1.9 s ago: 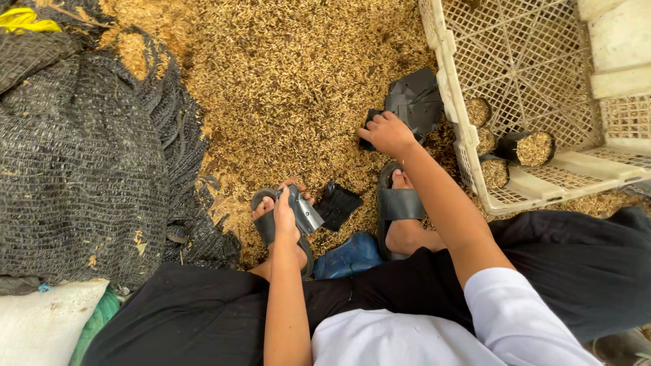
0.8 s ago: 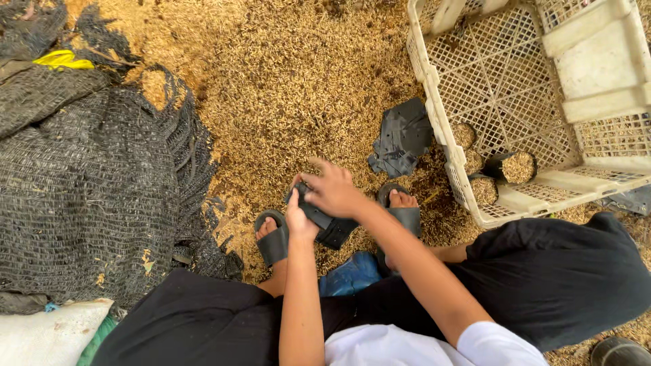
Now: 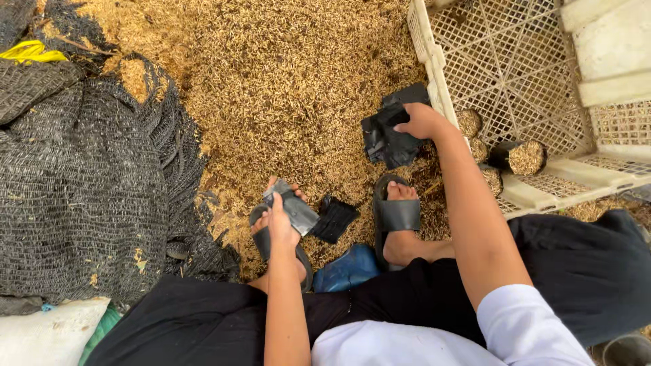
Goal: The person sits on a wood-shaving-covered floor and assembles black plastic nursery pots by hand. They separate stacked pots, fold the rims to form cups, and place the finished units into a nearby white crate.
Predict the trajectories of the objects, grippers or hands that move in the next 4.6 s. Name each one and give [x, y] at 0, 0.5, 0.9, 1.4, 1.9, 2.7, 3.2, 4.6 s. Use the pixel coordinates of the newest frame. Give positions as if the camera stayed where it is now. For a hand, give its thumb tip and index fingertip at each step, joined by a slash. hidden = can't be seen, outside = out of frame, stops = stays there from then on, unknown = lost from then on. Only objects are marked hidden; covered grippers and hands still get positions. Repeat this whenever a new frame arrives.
stack of flat black nursery bags: [294, 208] [296, 222] [296, 223] [322, 190] [317, 206] [295, 209] [282, 212] [312, 213]
left hand: [275, 192]/[278, 179] [288, 207]/[285, 191] [276, 202]/[280, 191] [295, 169]/[305, 153] [294, 187]/[300, 170] [282, 201]/[280, 186] [277, 210]/[267, 189] [291, 189]/[306, 183]
right hand: [392, 127]/[396, 107] [378, 131]/[367, 118] [379, 133]/[373, 131] [316, 185]/[319, 165] [379, 112]/[394, 92] [394, 136]/[406, 132] [388, 146]/[394, 139] [384, 158]/[393, 153]

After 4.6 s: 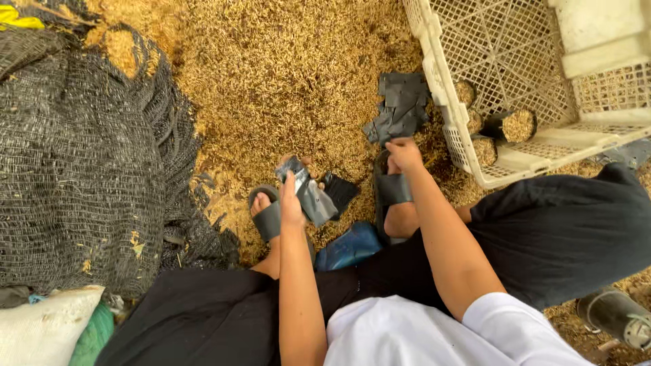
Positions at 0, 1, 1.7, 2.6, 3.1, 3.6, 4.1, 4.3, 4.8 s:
stack of flat black nursery bags: [310, 193] [302, 211] [296, 219] [304, 217] [307, 217] [312, 218] [320, 216] [314, 219] [322, 220]
loose bunch of black nursery bags: [399, 107] [391, 117] [390, 115] [389, 116] [388, 119] [390, 112] [387, 117] [383, 118] [383, 123]
left hand: [288, 170]/[303, 164] [287, 188]/[295, 180] [281, 197]/[288, 188] [290, 194]/[304, 186] [296, 196]/[308, 188] [306, 197]/[319, 191] [318, 195]/[329, 189] [313, 199]/[323, 193] [323, 200]/[333, 195]
right hand: [380, 137]/[386, 133] [397, 130]/[424, 109] [405, 96]/[413, 99] [380, 89]/[382, 76] [380, 93]/[381, 83] [382, 74]/[383, 66] [384, 111]/[395, 107] [380, 113]/[394, 100] [388, 112]/[391, 103]

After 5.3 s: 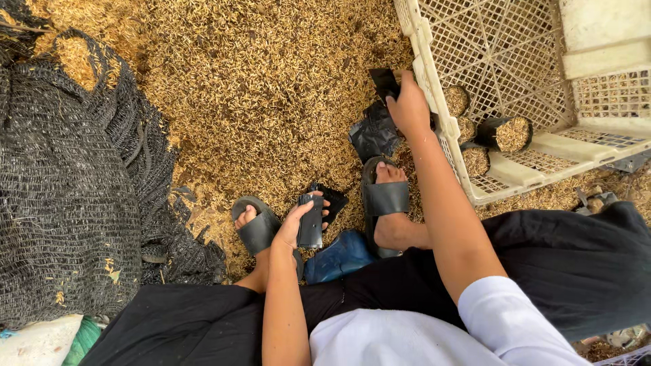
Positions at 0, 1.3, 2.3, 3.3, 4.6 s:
loose bunch of black nursery bags: [378, 119] [379, 121] [389, 106] [381, 123] [378, 125]
left hand: [311, 202]/[321, 194] [299, 204]/[308, 196] [306, 199]/[316, 189] [286, 194]/[303, 185] [287, 175]/[311, 170]
right hand: [385, 95]/[399, 65] [355, 143]/[382, 108] [387, 94]/[412, 65] [396, 121]/[392, 100] [293, 208]/[276, 174]

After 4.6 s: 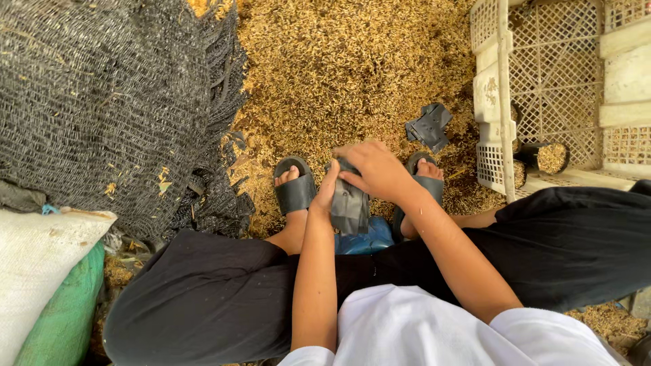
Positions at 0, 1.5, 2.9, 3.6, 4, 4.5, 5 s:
stack of flat black nursery bags: [349, 200] [349, 197] [342, 212] [338, 210] [343, 204] [371, 226] [384, 214]
loose bunch of black nursery bags: [428, 126] [428, 126] [427, 122] [421, 133] [435, 118] [429, 124] [448, 97]
left hand: [336, 151]/[358, 153] [322, 148]/[361, 149] [319, 162]/[362, 169] [315, 164]/[357, 170] [310, 161]/[346, 152] [350, 181]/[382, 181] [353, 186]/[398, 192]
right hand: [341, 177]/[336, 140] [379, 131]/[385, 118] [430, 115]/[445, 107] [419, 120]/[409, 109] [423, 117]/[447, 97] [417, 131]/[445, 116] [433, 90]/[443, 79]

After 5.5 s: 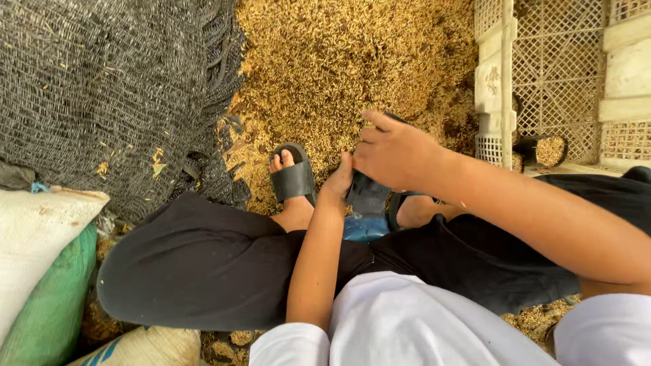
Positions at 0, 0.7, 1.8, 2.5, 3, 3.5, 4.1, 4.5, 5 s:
stack of flat black nursery bags: [368, 188] [347, 172] [380, 246] [376, 248] [394, 174] [426, 109] [400, 140] [516, 61] [401, 118]
small bundle of black nursery bags: [360, 173] [360, 173] [360, 173] [360, 173] [358, 161] [356, 149] [229, 141] [230, 162] [230, 162]
left hand: [342, 141]/[375, 136] [325, 130]/[356, 127] [391, 254]/[403, 246] [387, 260]/[400, 252] [358, 158]/[350, 144] [352, 162]/[332, 127] [249, 144]/[220, 124] [408, 147]/[416, 103] [404, 121]/[396, 122]
right hand: [376, 163]/[364, 159] [342, 185]/[322, 125] [390, 265]/[369, 203] [380, 254]/[364, 218] [420, 175]/[419, 162] [448, 110]/[443, 100] [425, 131]/[423, 119] [573, 63]/[561, 39] [430, 157]/[452, 145]

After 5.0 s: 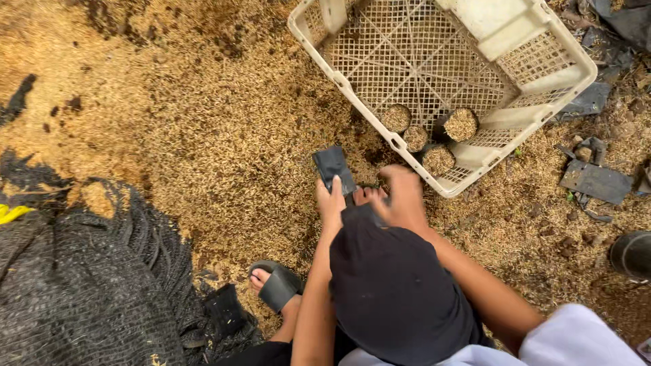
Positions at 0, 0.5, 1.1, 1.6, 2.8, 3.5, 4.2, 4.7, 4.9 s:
stack of flat black nursery bags: [334, 170] [383, 165] [387, 154] [386, 151] [379, 147] [376, 146] [367, 163] stops
white plastic crate: [442, 76] [449, 80] [441, 82] [439, 75] [413, 91] stops
single black nursery bag: hidden hidden hidden hidden hidden hidden [343, 163] [292, 164] [275, 179]
left hand: [337, 172]/[333, 174] [383, 171]/[372, 157] [392, 159]/[377, 147] [385, 157]/[375, 158] [293, 268]/[294, 261] [301, 253]/[304, 245] [321, 237]/[318, 227] [273, 194]/[269, 183] [264, 207]/[255, 199]
right hand: [371, 194]/[381, 173] [431, 164]/[435, 147] [424, 176]/[424, 161] [420, 168]/[424, 154] [381, 152]/[379, 142] [386, 140]/[389, 138] [351, 152]/[347, 139] [299, 148]/[295, 146] [287, 160]/[283, 161]

